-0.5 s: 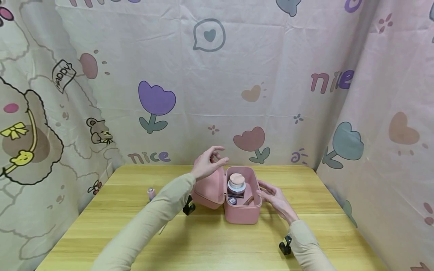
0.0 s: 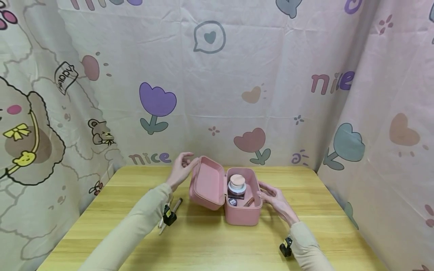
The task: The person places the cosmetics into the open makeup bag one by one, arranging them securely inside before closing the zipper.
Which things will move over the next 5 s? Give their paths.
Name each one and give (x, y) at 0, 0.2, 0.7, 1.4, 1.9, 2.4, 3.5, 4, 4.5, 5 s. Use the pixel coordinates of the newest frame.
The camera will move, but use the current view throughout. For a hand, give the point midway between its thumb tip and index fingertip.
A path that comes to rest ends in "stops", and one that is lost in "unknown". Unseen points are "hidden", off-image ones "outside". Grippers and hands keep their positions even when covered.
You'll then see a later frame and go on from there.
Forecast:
white makeup brush: (176, 206) (176, 206) (176, 206) (176, 206) (176, 206) (173, 212) (176, 197) (177, 184) (184, 164) (202, 161)
left hand: (191, 158) (184, 168) (172, 187) (172, 204) (171, 205) (170, 207) (173, 191) (173, 175) (179, 159) (200, 155)

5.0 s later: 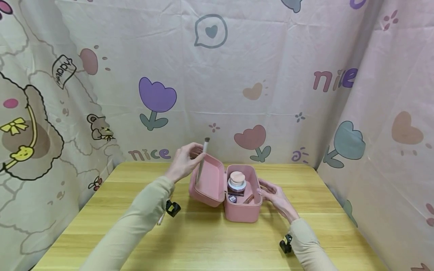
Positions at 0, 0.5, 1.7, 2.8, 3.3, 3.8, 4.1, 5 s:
white makeup brush: (202, 159) (224, 167) (240, 187) (243, 197) stops
left hand: (200, 152) (223, 162) (240, 185) (233, 192) (233, 191) (235, 179) (229, 165) (175, 153)

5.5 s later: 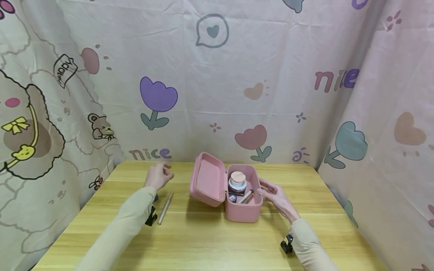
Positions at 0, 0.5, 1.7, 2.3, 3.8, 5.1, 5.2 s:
cosmetic pen with gold cap: (165, 209) (165, 209) (166, 208) (170, 198) (174, 156) (225, 165) (228, 169)
left hand: (166, 173) (165, 191) (164, 203) (166, 191) (167, 146) (220, 155) (224, 160)

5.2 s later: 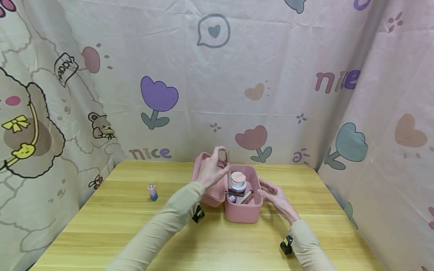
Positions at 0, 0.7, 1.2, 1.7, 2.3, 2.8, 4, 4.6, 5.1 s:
cosmetic pen with gold cap: (229, 169) (238, 188) (240, 191) (241, 191) (244, 193) (248, 196) stops
left hand: (224, 160) (237, 181) (239, 189) (240, 191) (242, 193) (240, 190) (222, 176) (168, 163) (149, 167)

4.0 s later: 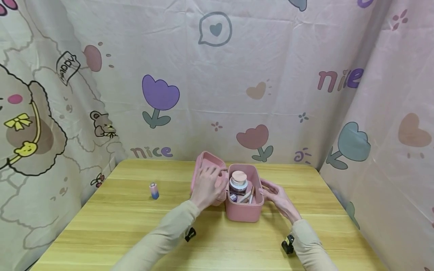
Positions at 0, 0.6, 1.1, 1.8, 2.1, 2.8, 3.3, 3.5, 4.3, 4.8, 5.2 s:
small pink and blue cosmetic tube: (154, 191) (154, 191) (154, 191) (154, 191) (154, 191) (155, 192) (155, 192) (157, 190) (172, 164) (183, 155) (202, 158)
left hand: (223, 175) (169, 162) (150, 165) (149, 181) (149, 183) (147, 186) (147, 186) (148, 182) (163, 157) (173, 146) (194, 148)

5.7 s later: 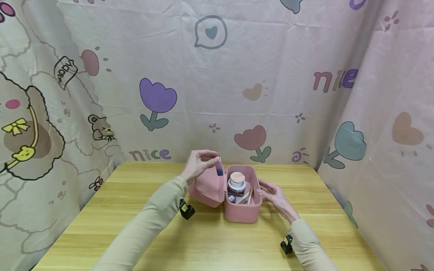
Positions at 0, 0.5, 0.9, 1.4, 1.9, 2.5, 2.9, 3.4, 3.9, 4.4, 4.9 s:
small pink and blue cosmetic tube: (219, 167) (235, 179) (242, 190) (250, 199) (254, 201) stops
left hand: (215, 158) (231, 172) (240, 183) (248, 196) (251, 201) (249, 201) (245, 190) (225, 165) (191, 160) (188, 172) (191, 174)

